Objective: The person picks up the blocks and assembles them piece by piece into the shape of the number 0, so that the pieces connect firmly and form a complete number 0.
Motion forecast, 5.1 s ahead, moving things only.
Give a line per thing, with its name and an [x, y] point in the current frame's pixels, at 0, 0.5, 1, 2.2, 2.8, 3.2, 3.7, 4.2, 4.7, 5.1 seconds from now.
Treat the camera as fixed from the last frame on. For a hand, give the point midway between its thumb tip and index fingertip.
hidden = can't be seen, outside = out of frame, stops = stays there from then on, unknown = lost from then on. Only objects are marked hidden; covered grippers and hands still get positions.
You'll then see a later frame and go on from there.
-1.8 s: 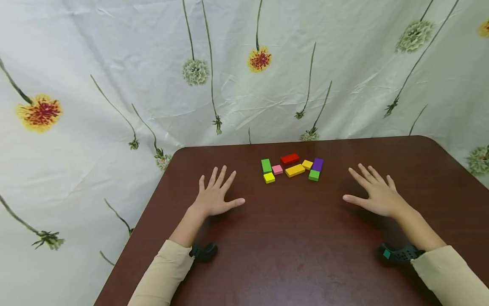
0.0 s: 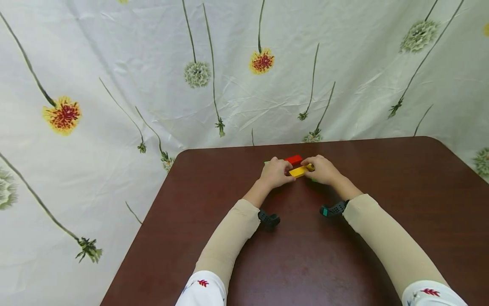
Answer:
long orange-yellow block: [298, 172] [298, 172] [297, 174] [298, 208] [298, 218] stops
left hand: [283, 174] [283, 174] [281, 175] [280, 208] [280, 217] stops
right hand: [294, 169] [293, 170] [293, 174] [295, 208] [295, 218] [296, 221] [299, 202] [309, 175] stops

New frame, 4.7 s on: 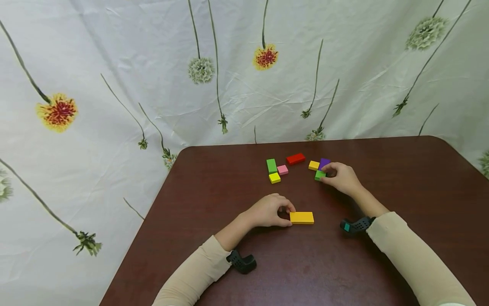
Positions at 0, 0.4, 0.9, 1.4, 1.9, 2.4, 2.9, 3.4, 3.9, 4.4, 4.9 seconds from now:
small green square block: [320, 176] [320, 176] [320, 178] [321, 187] [320, 198] [319, 206] [318, 209] stops
left hand: [282, 218] [282, 218] [283, 218] [283, 218] [283, 218] [283, 218] [283, 218] [283, 218] [282, 218] [279, 213] [263, 177]
right hand: [311, 174] [312, 177] [313, 179] [313, 188] [313, 198] [311, 207] [311, 210] [309, 207] [300, 211] stops

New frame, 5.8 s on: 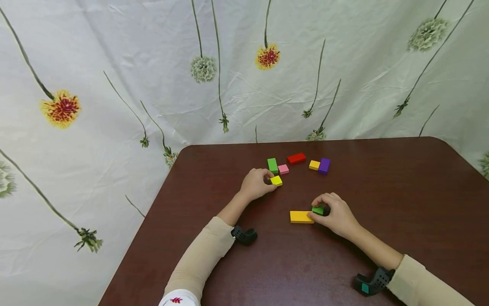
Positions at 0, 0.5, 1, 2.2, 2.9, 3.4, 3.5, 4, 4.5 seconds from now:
small lemon-yellow square block: [277, 181] [279, 192] [282, 205] [283, 208] [286, 212] stops
left hand: [265, 181] [267, 194] [270, 206] [276, 208] [282, 215] stops
right hand: [301, 211] [301, 211] [301, 211] [300, 210] [301, 210] [303, 201] [306, 192] [315, 165] [315, 165]

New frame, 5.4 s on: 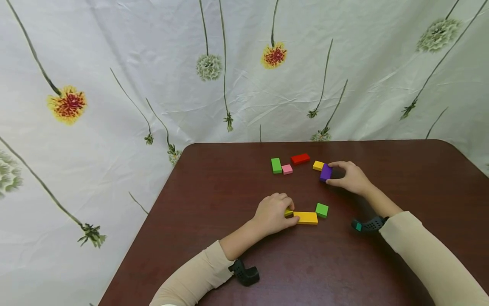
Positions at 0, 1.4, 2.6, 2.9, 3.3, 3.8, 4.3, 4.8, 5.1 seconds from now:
purple rectangular block: [326, 173] [320, 195] stops
left hand: [285, 215] [285, 215] [285, 215] [285, 214] [277, 190] [266, 164] stops
right hand: [318, 173] [311, 194] [308, 202] stops

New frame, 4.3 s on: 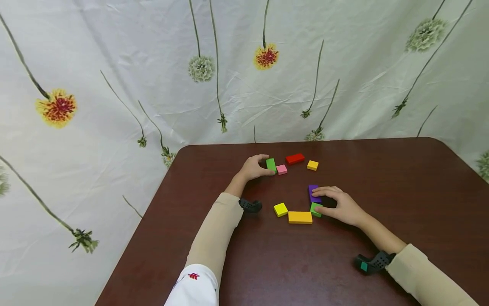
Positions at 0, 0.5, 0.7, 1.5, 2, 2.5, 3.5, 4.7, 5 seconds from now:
long green rectangular block: [271, 166] [271, 165] [272, 167] [280, 187] [278, 192] stops
left hand: [262, 163] [261, 164] [263, 166] [271, 186] [270, 191] [268, 193] [264, 190] [273, 200] [273, 200]

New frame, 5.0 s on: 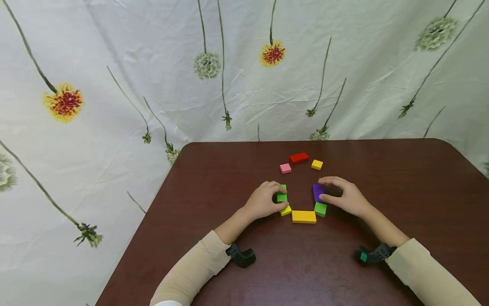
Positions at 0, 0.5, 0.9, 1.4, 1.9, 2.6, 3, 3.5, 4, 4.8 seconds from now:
small orange-yellow square block: [317, 164] [317, 164] [317, 164] [318, 166] [313, 171] [311, 178] stops
right hand: [309, 188] [309, 165] [306, 163] [308, 165] [304, 170] [301, 178] [301, 179] [305, 179] [305, 183] [304, 184]

